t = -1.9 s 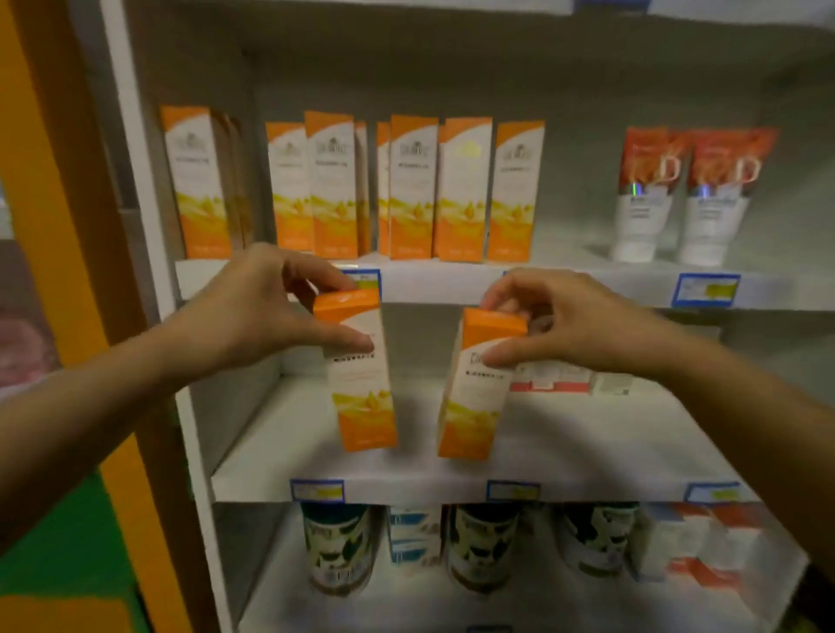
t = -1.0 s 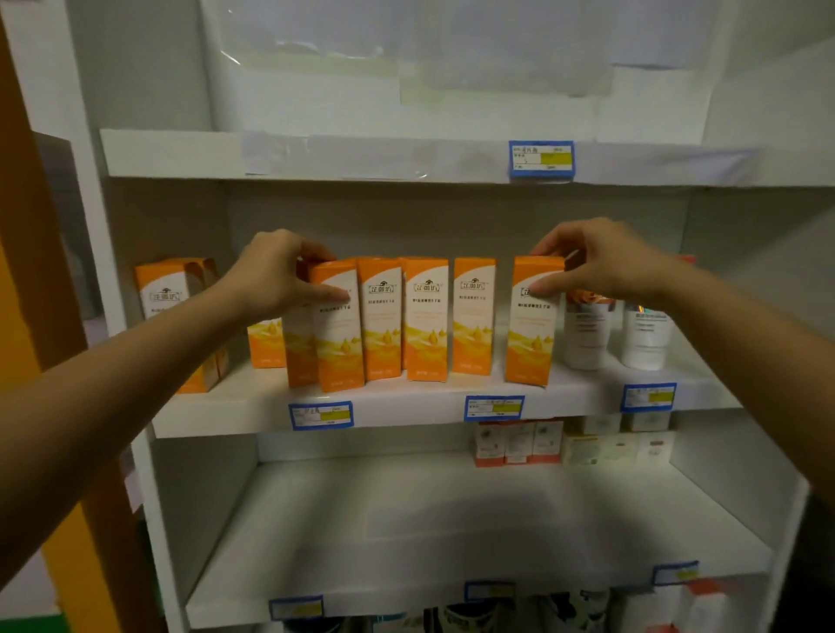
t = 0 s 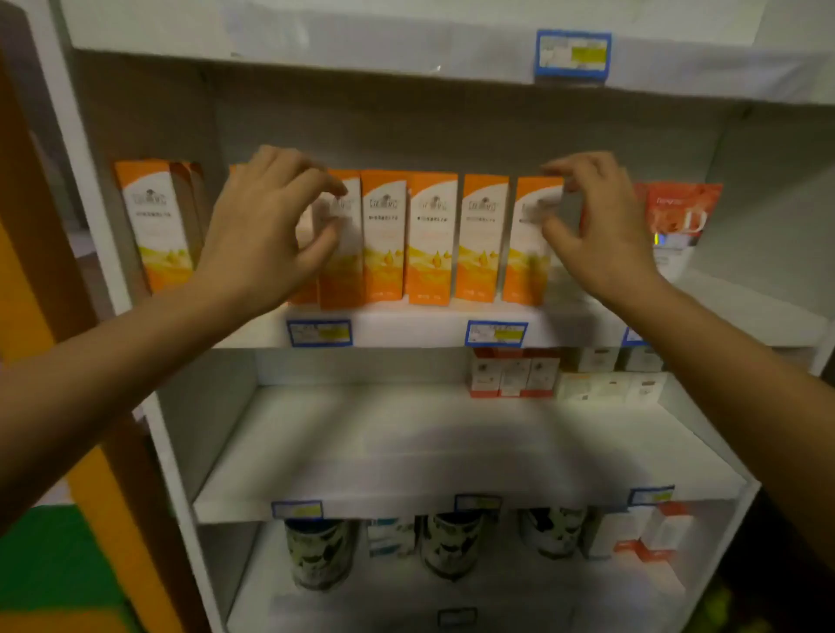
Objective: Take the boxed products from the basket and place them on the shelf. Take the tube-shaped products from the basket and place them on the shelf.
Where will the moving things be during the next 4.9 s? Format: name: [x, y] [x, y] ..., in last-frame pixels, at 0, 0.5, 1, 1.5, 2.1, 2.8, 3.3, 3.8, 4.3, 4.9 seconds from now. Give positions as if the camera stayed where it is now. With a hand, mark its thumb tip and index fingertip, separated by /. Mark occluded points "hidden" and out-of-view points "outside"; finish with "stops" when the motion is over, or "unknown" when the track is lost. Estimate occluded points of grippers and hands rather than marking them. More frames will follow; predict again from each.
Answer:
orange and white tube: hidden outside outside outside outside [609, 317] [616, 245] [603, 242] [602, 241] [576, 191]
orange and white tube: hidden outside outside outside outside [752, 382] [779, 248] [757, 249] [743, 250] [793, 207]
left hand: [340, 210]/[335, 181] [329, 560]/[332, 544] outside outside [377, 585]/[367, 599] [586, 232]/[576, 218] [614, 192]/[603, 181] [606, 192]/[597, 169] [604, 194]/[601, 145] [326, 148]/[322, 110]
right hand: [546, 207]/[545, 161] [431, 527]/[419, 510] outside outside [506, 601]/[502, 586] [761, 304]/[753, 281] [790, 192]/[798, 175] [771, 197]/[777, 188] [749, 217]/[765, 171] [560, 148]/[542, 124]

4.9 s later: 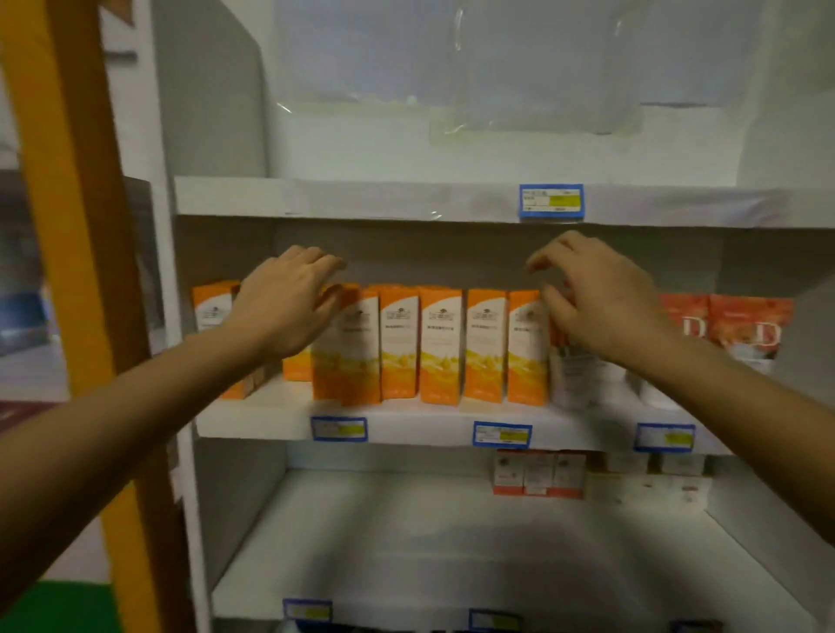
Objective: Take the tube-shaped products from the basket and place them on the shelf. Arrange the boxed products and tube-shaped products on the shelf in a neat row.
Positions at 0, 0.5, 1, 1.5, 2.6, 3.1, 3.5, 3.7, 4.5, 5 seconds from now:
orange and white box: [359, 346] [359, 346] [359, 346] [359, 346] [359, 346] [346, 345] [339, 344] [330, 343] [254, 331] [254, 336]
orange and white box: [298, 363] [298, 363] [298, 330] [274, 331] hidden hidden hidden hidden hidden hidden
orange and white box: [326, 352] [326, 352] [326, 352] [316, 342] [250, 339] stops
orange and white box: hidden hidden hidden hidden [320, 337] [326, 331] [304, 331] [302, 331] hidden hidden
left hand: [347, 281]/[347, 250] [256, 286]/[260, 276] [283, 293]/[290, 283] [263, 297]/[272, 283] [261, 265]/[277, 256] [332, 295]/[335, 291] [301, 293]/[310, 283] [298, 293]/[309, 284] [297, 257]/[304, 256] [368, 290]/[372, 273]
right hand: [538, 279]/[524, 258] [342, 274]/[344, 266] [319, 289]/[325, 282] [310, 309]/[311, 281] [270, 277]/[277, 263] [342, 300]/[346, 288] [346, 303]/[346, 286] [341, 302]/[343, 288] [287, 288]/[302, 280] [395, 305]/[397, 280]

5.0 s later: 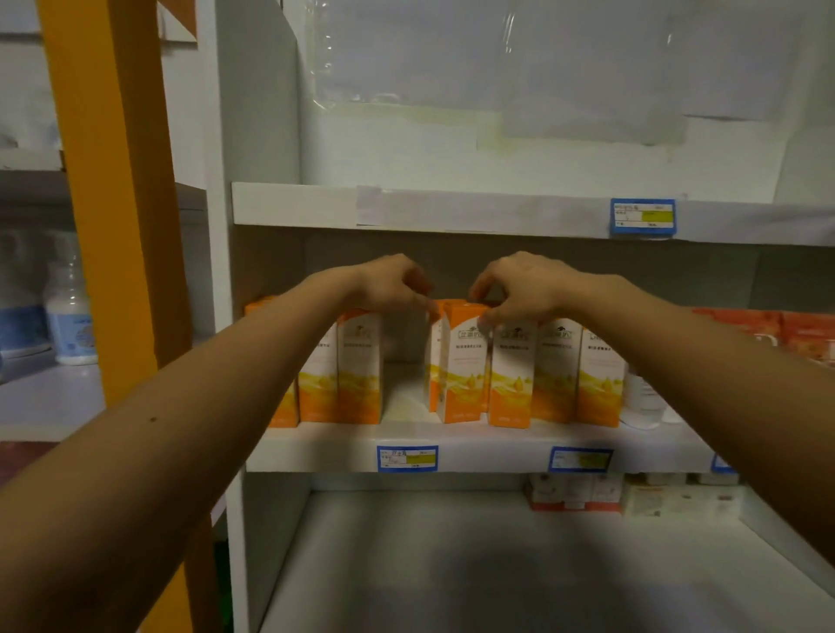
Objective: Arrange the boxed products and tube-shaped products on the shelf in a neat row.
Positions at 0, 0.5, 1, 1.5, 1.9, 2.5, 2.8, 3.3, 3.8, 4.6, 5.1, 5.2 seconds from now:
orange and white box: [600, 376] [600, 376] [600, 376] [600, 376] [600, 376] [600, 376] [600, 376] [600, 376] [600, 376] [600, 376] [660, 367] [651, 366]
orange and white box: [436, 358] [424, 354] [410, 356] hidden hidden hidden hidden hidden hidden hidden hidden hidden
orange and white box: [465, 362] [467, 364] [464, 363] [405, 361] [418, 364] stops
orange and white box: [511, 369] [511, 369] [511, 369] [511, 369] [511, 369] [516, 366] [520, 368] [518, 368] [468, 364] [483, 351] stops
orange and white box: hidden hidden hidden [484, 364] [484, 364] [487, 361] [485, 356] [458, 359] hidden hidden hidden hidden
orange and white box: [556, 368] [556, 368] [556, 368] [556, 368] [556, 368] [556, 368] [556, 368] [556, 368] [556, 368] [556, 368] [553, 354] [540, 346]
left hand: [439, 308]/[432, 287] [417, 311]/[415, 298] [399, 311]/[402, 301] [383, 281]/[393, 278] [401, 272]/[407, 263] [494, 314]/[490, 304] [483, 312]/[482, 290] [448, 310]/[452, 292] [446, 278]/[440, 277] [540, 291]/[526, 275] [551, 314]/[540, 307] [537, 303]/[526, 297]
right hand: [474, 325]/[466, 296] [471, 325]/[472, 302] [466, 325]/[459, 301] [408, 317]/[410, 298] [440, 285]/[438, 276] [525, 326]/[514, 301] [524, 327]/[516, 301] [518, 326]/[508, 303] [469, 321]/[462, 301] [605, 297]/[592, 280] [601, 317]/[592, 304] [597, 320]/[591, 304]

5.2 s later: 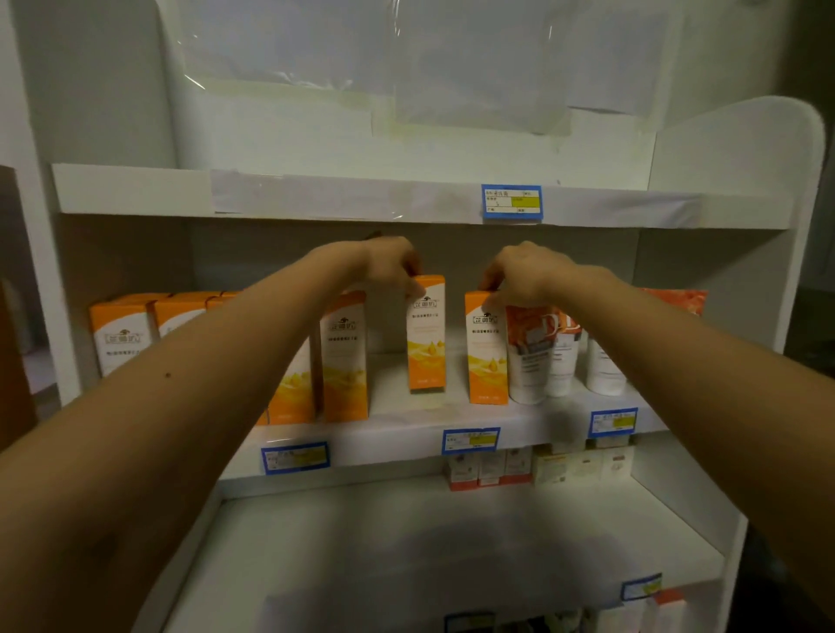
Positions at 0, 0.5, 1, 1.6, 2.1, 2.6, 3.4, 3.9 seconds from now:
orange and white box: [487, 347] [478, 345] [400, 346] [392, 365] stops
orange and white box: [425, 333] [387, 344] [373, 345] hidden hidden hidden hidden hidden
orange and white tube: [531, 350] [531, 350] [531, 350] [531, 350] [531, 350] [531, 349] [492, 349] [494, 349]
orange and white tube: [565, 348] [565, 348] [565, 348] [565, 348] [565, 348] [570, 342] [543, 347] [539, 341]
orange and white tube: [605, 362] [605, 362] [605, 362] [605, 362] [605, 362] [605, 362] [605, 362] [628, 342]
left hand: [425, 290]/[418, 284] [384, 305]/[378, 297] [374, 268]/[366, 273] [372, 255]/[370, 255] [509, 279]/[494, 276] [503, 295]/[494, 297] [469, 294]/[463, 286] [470, 283]/[469, 275]
right hand: [480, 304]/[478, 288] [469, 304]/[464, 289] [401, 304]/[398, 284] [410, 290]/[404, 269] [579, 278]/[562, 263] [567, 295]/[554, 283] [540, 291]/[532, 284] [627, 296]/[610, 287]

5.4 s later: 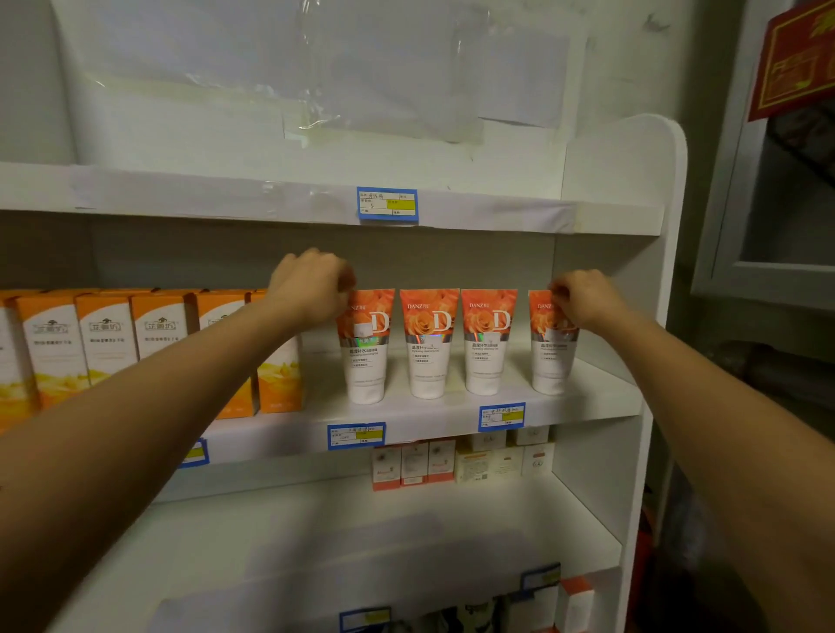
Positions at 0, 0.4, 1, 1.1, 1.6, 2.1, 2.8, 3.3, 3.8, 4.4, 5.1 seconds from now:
orange and white box: [108, 337] [108, 337] [108, 337] [108, 337] [108, 337] [106, 358] [91, 361] stops
orange and white box: [55, 347] [55, 347] [55, 347] [55, 347] [55, 347] outside [12, 363] [36, 371] stops
orange and white box: [162, 325] [162, 325] [162, 325] [162, 325] [162, 325] [162, 325] [162, 325] [128, 354] [121, 354] [119, 355] [114, 356]
orange and white box: [228, 352] [228, 352] [228, 352] [228, 352] [228, 352] [228, 352] [228, 352] [228, 352] [228, 352] [228, 352] [201, 354]
orange and white tube: [367, 345] [342, 343] stops
orange and white tube: [553, 341] [542, 340] [541, 321] stops
left hand: [350, 282]/[354, 274] [302, 272]/[312, 265] [80, 274]/[94, 256] [47, 280]/[61, 265] [34, 310]/[51, 276] [40, 333]/[82, 299] [40, 328]/[80, 292] [69, 329]/[103, 279] [107, 315]/[129, 290] [107, 316]/[130, 288] [156, 315]/[176, 296]
right hand: [558, 293]/[550, 290] [542, 291]/[537, 291] [401, 279]/[395, 265] [346, 284]/[341, 270] [109, 298]/[139, 257] [87, 326]/[124, 299] [76, 325]/[118, 294] [137, 309]/[188, 260] [145, 322]/[172, 299] [144, 323]/[176, 293] [198, 317]/[222, 297]

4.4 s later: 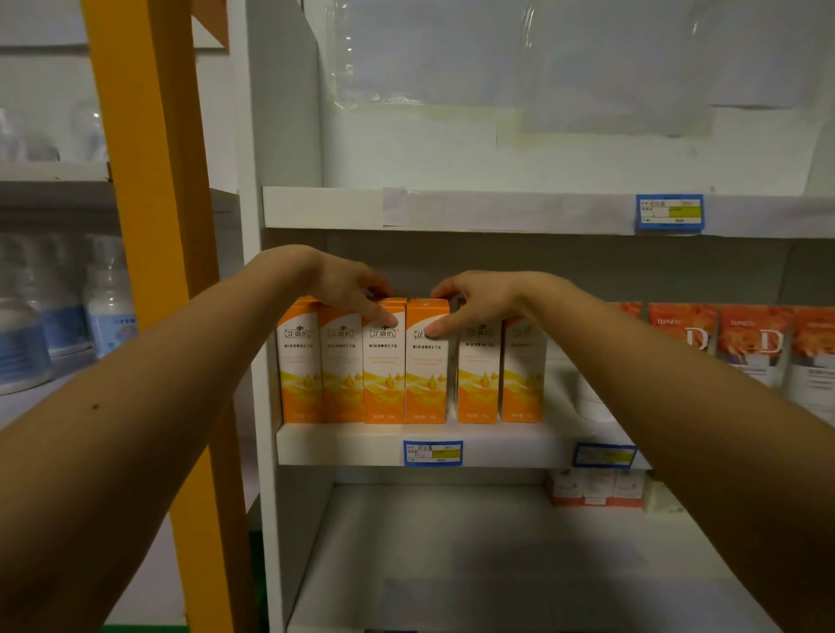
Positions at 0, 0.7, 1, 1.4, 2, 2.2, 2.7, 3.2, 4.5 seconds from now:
orange and white box: [479, 367] [474, 362] [470, 363] [469, 362] [472, 364] [474, 364] [479, 367] [505, 348] [505, 348]
orange and white tube: [596, 392] [596, 392] [596, 392] [596, 392] [596, 392] [596, 392] [596, 392] [596, 392] [620, 362]
orange and white tube: [682, 332] [682, 332] [682, 332] [682, 332] [682, 332] [682, 332] [682, 332] [682, 332] [701, 366]
left hand: [393, 322]/[390, 296] [434, 323]/[431, 304] [435, 323]/[431, 306] [450, 315]/[431, 291] [471, 318]/[467, 316] [472, 318]/[467, 310] [471, 318]/[470, 313] [478, 320]/[469, 306] [594, 304]/[580, 297]
right hand: [425, 330]/[429, 301] [466, 326]/[467, 305] [460, 328]/[464, 309] [493, 304]/[497, 268] [506, 333]/[506, 307] [508, 333]/[504, 313] [503, 329]/[498, 300] [502, 317]/[505, 270] [683, 306]/[676, 300]

